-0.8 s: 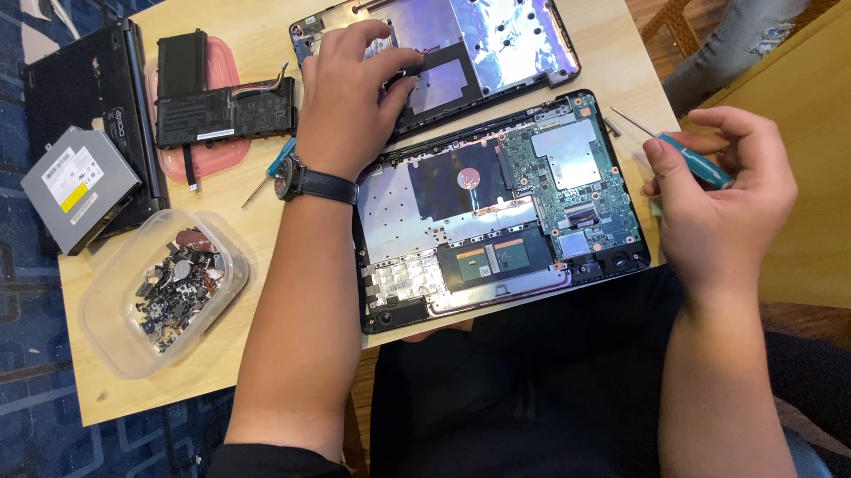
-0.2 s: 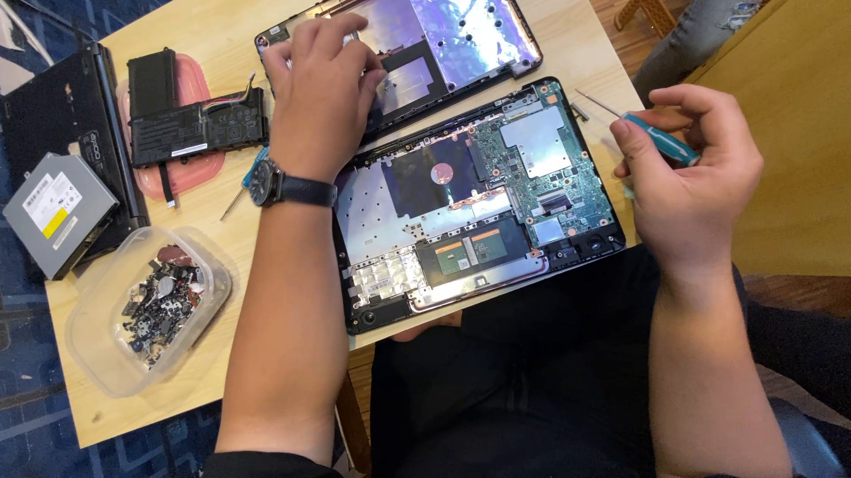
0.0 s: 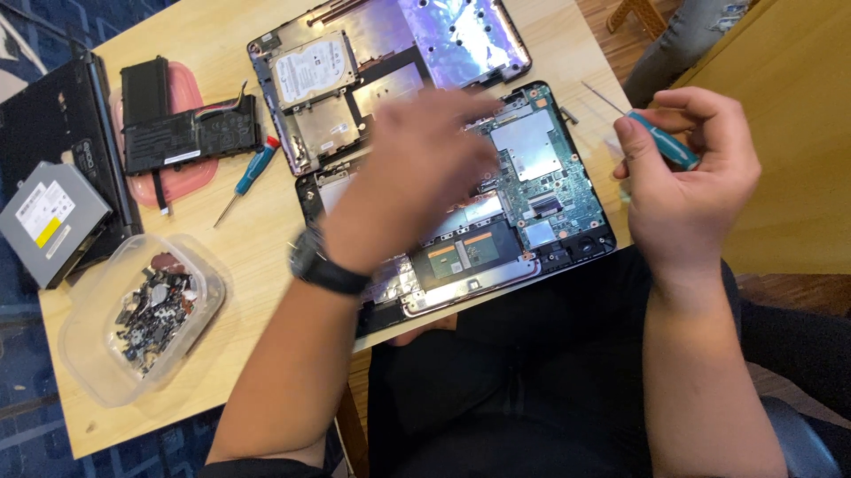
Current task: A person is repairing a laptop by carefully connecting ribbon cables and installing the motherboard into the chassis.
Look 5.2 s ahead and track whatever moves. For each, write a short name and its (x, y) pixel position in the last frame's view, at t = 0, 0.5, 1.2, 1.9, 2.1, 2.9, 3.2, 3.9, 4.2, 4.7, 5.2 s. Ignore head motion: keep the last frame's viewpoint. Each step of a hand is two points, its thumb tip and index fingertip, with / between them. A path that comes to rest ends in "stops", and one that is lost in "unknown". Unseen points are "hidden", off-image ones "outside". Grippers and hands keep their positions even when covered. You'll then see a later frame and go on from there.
teal-handled precision screwdriver: (644, 126) (641, 129) (641, 133) (638, 134) (638, 134) (599, 205) (594, 205) (581, 194) (582, 194) (556, 205) hidden
left hand: (475, 166)/(482, 164) (513, 205)/(531, 206) (519, 220)/(517, 220) (524, 206)/(498, 227) (522, 210)/(495, 230) (507, 237)/(491, 216) (508, 237)/(491, 216) (507, 249)/(489, 216) (509, 249)/(494, 216) (506, 244)/(503, 210) (507, 238)/(498, 212)
right hand: (624, 115)/(658, 102) (621, 119)/(654, 111) (620, 121)/(651, 125) (619, 121)/(646, 126) (617, 120)/(644, 127) (575, 222)/(601, 214) (573, 226)/(594, 219) (568, 228)/(579, 217) (571, 226)/(582, 216) (542, 235)/(555, 219) (536, 228)/(523, 187)

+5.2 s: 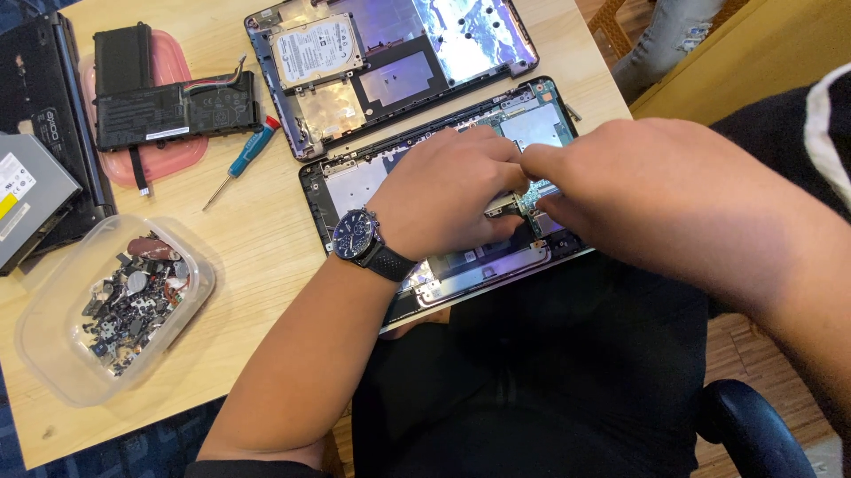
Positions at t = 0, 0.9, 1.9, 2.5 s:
right hand: (555, 213)/(541, 174) (578, 206)/(516, 210) (564, 215)/(521, 191) (561, 215)/(530, 184)

